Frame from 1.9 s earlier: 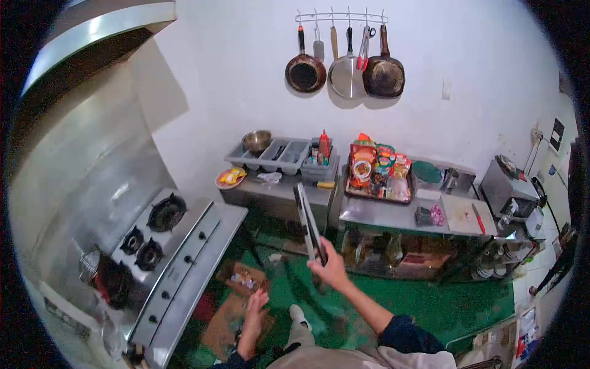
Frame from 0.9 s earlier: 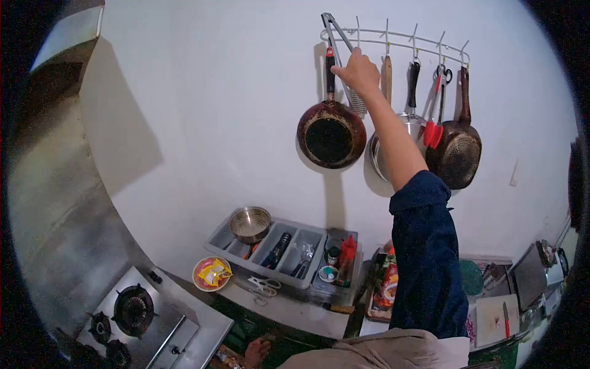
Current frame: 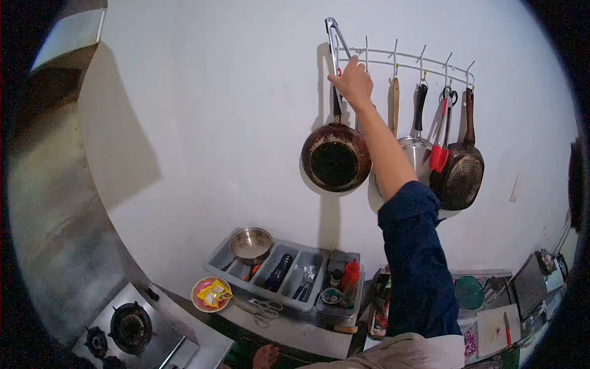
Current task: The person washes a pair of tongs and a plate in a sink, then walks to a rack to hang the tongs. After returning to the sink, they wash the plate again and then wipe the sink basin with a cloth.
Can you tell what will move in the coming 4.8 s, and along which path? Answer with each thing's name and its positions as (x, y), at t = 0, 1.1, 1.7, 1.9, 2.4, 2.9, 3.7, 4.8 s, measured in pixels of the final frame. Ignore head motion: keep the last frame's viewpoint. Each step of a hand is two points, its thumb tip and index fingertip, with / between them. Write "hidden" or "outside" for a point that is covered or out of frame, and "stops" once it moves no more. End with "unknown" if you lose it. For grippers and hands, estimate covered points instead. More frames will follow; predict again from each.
metal tongs: (339, 52) (334, 70) (326, 79) (326, 79) hidden hidden hidden hidden
left hand: (267, 347)/(271, 345) outside/(261, 368) outside outside unknown
right hand: (332, 77)/(355, 63) (346, 105)/(364, 87) (249, 321)/(250, 318) outside unknown

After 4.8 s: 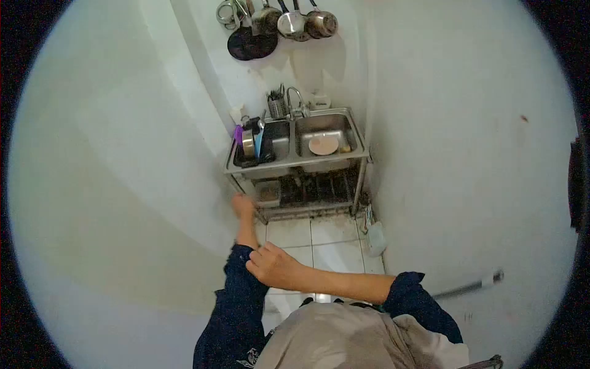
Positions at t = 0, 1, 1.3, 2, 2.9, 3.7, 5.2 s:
pink plate: (323, 145) (323, 145) (323, 145) (323, 141) (312, 136) (314, 136) (313, 129)
yellow and green sponge: (346, 149) (346, 149) (346, 149) (346, 149) hidden (327, 142) (322, 135)
left hand: (247, 198)/(242, 197) (183, 159)/(179, 163) (243, 147)/(246, 151) (277, 184)/(279, 190) (306, 147)/(306, 150) (306, 141)/(305, 147) (301, 130)/(303, 138)
right hand: (253, 271)/(254, 268) (241, 129)/(239, 135) (305, 151)/(305, 152) (328, 152)/(329, 153) (323, 140)/(323, 146) (325, 138)/(326, 138) (321, 137)/(319, 134)

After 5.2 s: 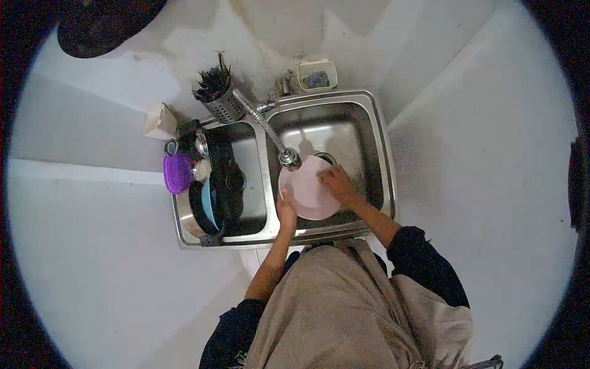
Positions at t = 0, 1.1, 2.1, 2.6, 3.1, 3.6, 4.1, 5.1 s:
pink plate: (309, 188) (318, 183) (303, 183) (309, 183) (325, 179) (318, 188) (317, 189) (310, 187)
yellow and green sponge: (324, 175) (307, 171) (302, 201) (309, 199) (318, 183) (327, 167) (322, 173) (313, 185)
left hand: (283, 188)/(287, 185) (295, 184)/(295, 180) (282, 186)/(285, 183) (280, 181)/(290, 183) (296, 185)/(306, 182) (301, 182)/(301, 179) (316, 190)/(313, 187) (287, 178)/(296, 182)
right hand: (322, 185)/(318, 176) (311, 193)/(309, 176) (311, 216)/(304, 198) (309, 215)/(306, 196) (346, 172)/(340, 170) (324, 176)/(321, 169) (314, 180)/(310, 174) (319, 186)/(314, 179)

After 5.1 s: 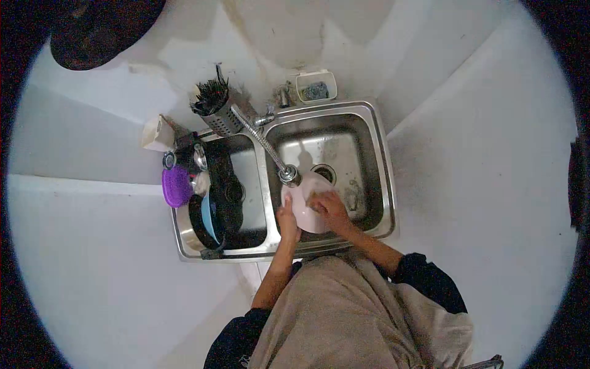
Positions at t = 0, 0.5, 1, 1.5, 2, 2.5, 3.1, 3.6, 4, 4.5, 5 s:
pink plate: (311, 203) (310, 185) (310, 196) (312, 202) (316, 199) (314, 191) (306, 198) (317, 162) (318, 185) (311, 193) (312, 194)
yellow and green sponge: (313, 200) (318, 164) (331, 177) (341, 189) stops
left hand: (288, 194)/(296, 197) (303, 194)/(299, 195) (304, 200)/(303, 200) (307, 211)/(306, 206) (298, 205)/(301, 202) (297, 191)/(304, 188) (283, 199)/(291, 194) (283, 167)/(296, 164) (295, 195)/(299, 192) (295, 211)/(293, 204) (295, 211)/(293, 203)
right hand: (319, 201)/(314, 194) (313, 164)/(311, 155) (275, 139)/(271, 117) (300, 193)/(298, 176) (335, 183)/(332, 179) (305, 214)/(304, 202) (318, 200)/(320, 180) (337, 173)/(333, 169) (334, 195)/(335, 187) (329, 207)/(331, 196) (329, 208)/(331, 197)

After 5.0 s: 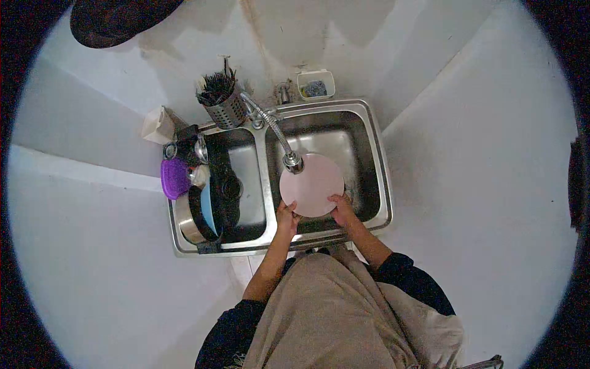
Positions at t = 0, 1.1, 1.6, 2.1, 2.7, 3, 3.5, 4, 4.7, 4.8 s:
pink plate: (312, 185) (330, 172) (322, 169) (342, 144) (315, 180) (316, 180) (329, 190) (316, 184) (312, 194) (313, 196)
left hand: (296, 202)/(293, 194) (281, 194)/(284, 192) (277, 201)/(280, 198) (276, 201)/(280, 198) (279, 204)/(282, 200) (280, 211)/(281, 204) (267, 215)/(268, 212) (296, 254)/(303, 242) (294, 226)/(294, 217) (291, 226)/(291, 218)
right hand: (329, 198)/(330, 189) (339, 190)/(342, 181) (332, 188)/(334, 179) (353, 161)/(354, 154) (332, 192)/(333, 182) (335, 187)/(335, 180) (350, 190)/(346, 183) (336, 187)/(335, 182) (333, 198)/(331, 189) (334, 200)/(332, 192)

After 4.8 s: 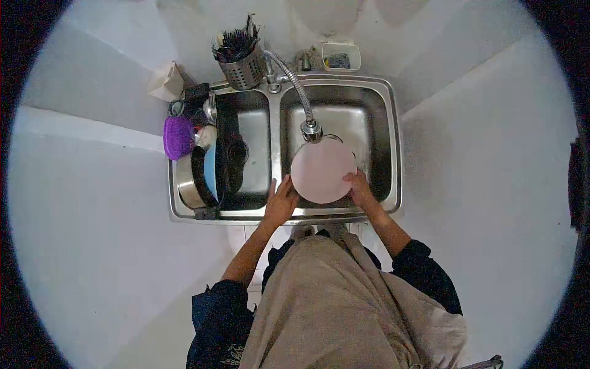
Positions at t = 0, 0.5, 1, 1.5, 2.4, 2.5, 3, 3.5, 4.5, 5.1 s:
pink plate: (324, 170) (328, 150) (316, 170) (308, 175) (307, 183) (307, 183) (307, 181) (295, 171) (322, 185) (249, 188)
yellow and green sponge: (351, 160) (351, 160) (351, 160) (345, 162) (333, 164) (339, 156) (344, 56) stops
left hand: (298, 199)/(299, 190) (301, 187)/(298, 178) (301, 177)/(298, 166) (295, 180)/(286, 169) (295, 192)/(286, 178) (295, 192)/(286, 176) (297, 193)/(285, 177) (285, 187)/(276, 163) (312, 204)/(331, 187) (212, 212)/(197, 201)
right hand: (344, 177)/(343, 169) (339, 167)/(339, 161) (342, 186)/(342, 180) (346, 167)/(342, 157) (331, 163)/(333, 160) (336, 155)/(337, 153) (342, 55)/(349, 50) (303, 66)/(297, 77) (351, 182)/(345, 179) (275, 198)/(276, 177)

